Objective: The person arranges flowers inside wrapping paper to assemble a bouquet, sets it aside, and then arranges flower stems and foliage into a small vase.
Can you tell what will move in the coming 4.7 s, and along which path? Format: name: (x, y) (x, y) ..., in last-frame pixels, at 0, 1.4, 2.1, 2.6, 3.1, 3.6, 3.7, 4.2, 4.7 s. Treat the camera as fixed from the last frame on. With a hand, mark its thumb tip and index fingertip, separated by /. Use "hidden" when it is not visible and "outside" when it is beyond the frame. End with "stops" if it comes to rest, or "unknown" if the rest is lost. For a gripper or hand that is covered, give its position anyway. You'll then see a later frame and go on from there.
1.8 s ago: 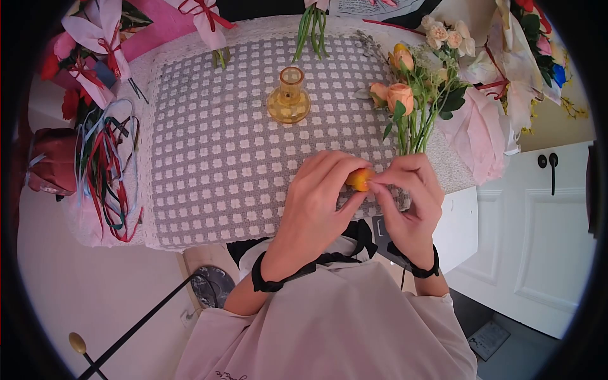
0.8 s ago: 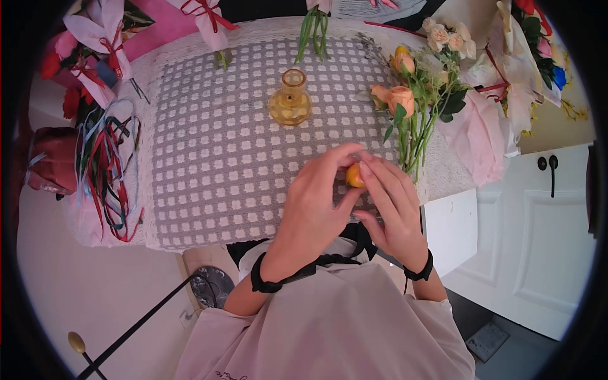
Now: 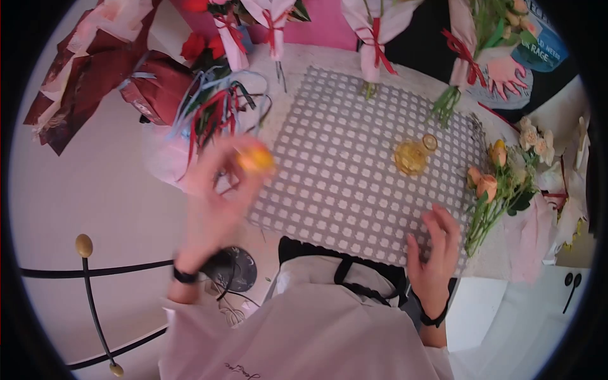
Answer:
small yellow flower bud: (257, 160) (212, 60) stops
small amber glass vase: (412, 157) (412, 157) (412, 157) (412, 157) (412, 157) (413, 168) (409, 184) (384, 205) (384, 208)
thin twig with grey leaves: (484, 139) (484, 139) (492, 172) (513, 183) (531, 202) (539, 231) (540, 236) (473, 192) (463, 160)
large peach roses with leaves: (487, 183) (488, 184) (459, 186) stops
left hand: (266, 174)/(261, 145) (399, 222)/(401, 220) (398, 226)/(401, 223) (400, 229)/(401, 227) (410, 195)/(398, 150) (424, 178)/(421, 156) (418, 193)/(417, 169) (395, 214)/(399, 192) (392, 214)/(404, 193)
right hand: (413, 236)/(427, 214) (477, 221)/(487, 226) (490, 230)/(497, 231) (498, 237)/(503, 241) (497, 233)/(503, 238) (504, 239)/(508, 247) (507, 243)/(509, 250) (452, 228)/(461, 226) (481, 229)/(489, 223)

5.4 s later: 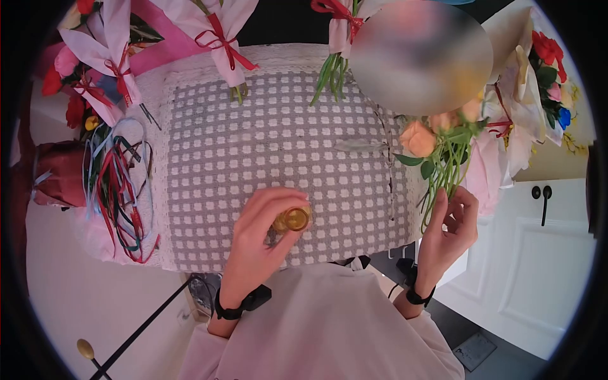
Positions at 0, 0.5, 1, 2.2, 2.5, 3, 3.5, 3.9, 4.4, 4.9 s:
small amber glass vase: (292, 220) (290, 219) (291, 216) (326, 165) (322, 167) (310, 180) stops
large peach roses with leaves: (423, 136) (427, 111) (456, 123) (456, 124) (465, 100) (448, 94) (501, 80) (425, 69) (357, 100) (422, 94)
small peach spray rose stem: (441, 123) (369, 133) (354, 152) (374, 151) stops
yellow tulip: (465, 103) (464, 108) (462, 112) (452, 125) (449, 129) (452, 136) (472, 144) (467, 129) (465, 105) (472, 106)
left hand: (301, 225)/(303, 205) (303, 225)/(300, 206) (309, 226)/(306, 207) (345, 163)/(349, 165) (347, 166)/(348, 172) (345, 203)/(313, 194) (346, 210)/(313, 199) (348, 205)/(314, 195) (346, 203)/(316, 186) (346, 204)/(354, 171)
right hand: (443, 193)/(449, 191) (403, 186)/(417, 182) (411, 182)/(417, 175) (411, 180)/(417, 174) (418, 163)/(421, 159) (410, 165)/(415, 160) (465, 156)/(474, 137) (416, 171)/(431, 142) (375, 194)/(388, 173) (385, 195)/(391, 185)

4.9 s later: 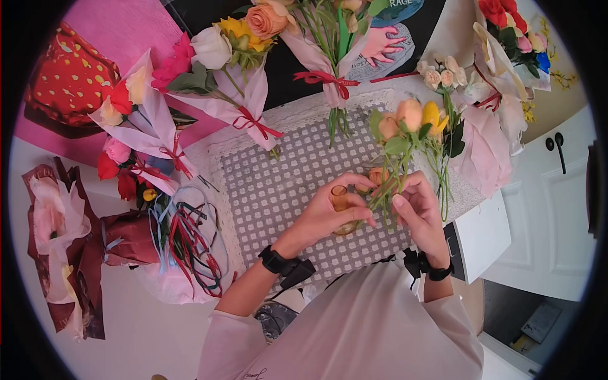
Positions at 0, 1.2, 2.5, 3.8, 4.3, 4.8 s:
large peach roses with leaves: (400, 120) (341, 150) (360, 145) (352, 142) (357, 146) (431, 136)
yellow tulip: (433, 118) (437, 138) (401, 127) (384, 131) stops
left hand: (369, 214)/(370, 190) (365, 206)/(365, 203) (364, 204)/(363, 206) (361, 201)/(358, 204) (366, 207)/(358, 205) (363, 203)/(351, 203)
right hand: (393, 200)/(396, 193) (375, 194)/(380, 176) (376, 206)/(382, 185) (383, 205)/(390, 191) (355, 220)/(362, 211) (379, 199)/(379, 195)

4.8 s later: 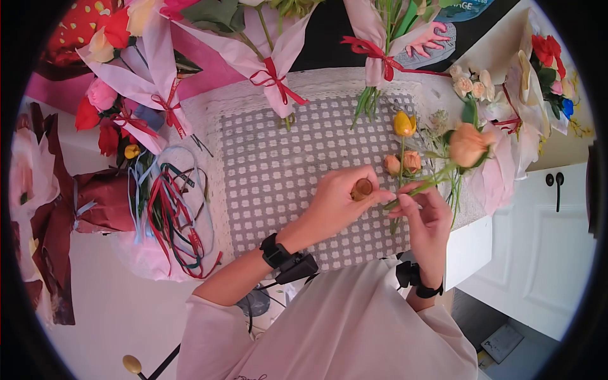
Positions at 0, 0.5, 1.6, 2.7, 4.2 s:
small amber glass vase: (361, 191) (369, 201) (365, 208) (366, 209) hidden
large peach roses with leaves: (469, 145) (493, 138) (433, 189) (412, 200) (367, 173)
left hand: (382, 198)/(369, 195) (386, 209)/(382, 196) (377, 212)/(391, 178) (375, 217)/(391, 185) (379, 189)/(368, 202)
right hand: (402, 198)/(401, 193) (398, 195)/(395, 185) (373, 215)/(385, 190) (380, 212)/(385, 194) (501, 354)/(508, 355)

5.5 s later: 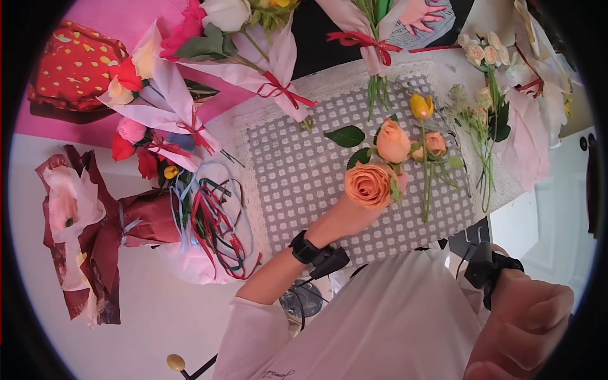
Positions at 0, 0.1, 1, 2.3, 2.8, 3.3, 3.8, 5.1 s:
large peach roses with leaves: (379, 167) (379, 165) (378, 167) (388, 148) (396, 136) (400, 144) (388, 135) (383, 143)
yellow tulip: (422, 106) (422, 106) (422, 106) (498, 105) (545, 102) (508, 91) (455, 104) (442, 151)
left hand: (400, 177)/(392, 192) (399, 177)/(393, 192) (399, 178)/(393, 193) (401, 176)/(394, 170) (400, 178)/(401, 161) (399, 182)/(402, 162) (400, 182)/(401, 161) (400, 186)/(401, 166)
right hand: outside outside/(490, 375) outside (440, 191)/(448, 177) (412, 156)/(430, 131) (405, 169)/(402, 157) (387, 178)/(393, 160) (399, 181)/(403, 149)

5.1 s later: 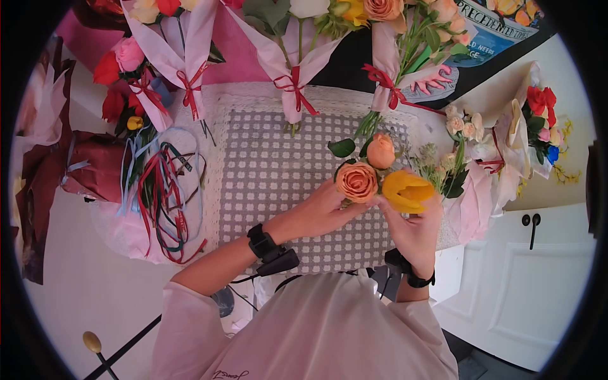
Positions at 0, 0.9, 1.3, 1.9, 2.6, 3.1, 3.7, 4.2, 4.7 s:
large peach roses with leaves: (366, 170) (339, 172) (335, 171) (332, 172) (320, 175) (321, 178) (332, 175) stops
yellow tulip: (409, 191) (375, 189) (370, 190) (363, 190) (350, 193) (352, 197) (367, 193) stops
white lace flower sprig: (430, 161) (430, 161) (430, 161) (430, 161) (430, 161) (424, 159) (454, 155) (462, 150) (425, 159)
left hand: (370, 209)/(374, 194) (356, 207)/(355, 203) (354, 204)/(353, 203) (358, 195)/(353, 200) (347, 196)/(340, 201) (345, 196)/(337, 203) (350, 207)/(350, 199) (356, 195)/(351, 199) (355, 195)/(349, 201)
right hand: (375, 204)/(388, 179) (508, 374)/(495, 361) (507, 375)/(518, 351) outside/(484, 358) (466, 237)/(475, 240) (446, 225)/(437, 229) (453, 226)/(449, 223) (455, 231)/(447, 208) (427, 218)/(422, 213)

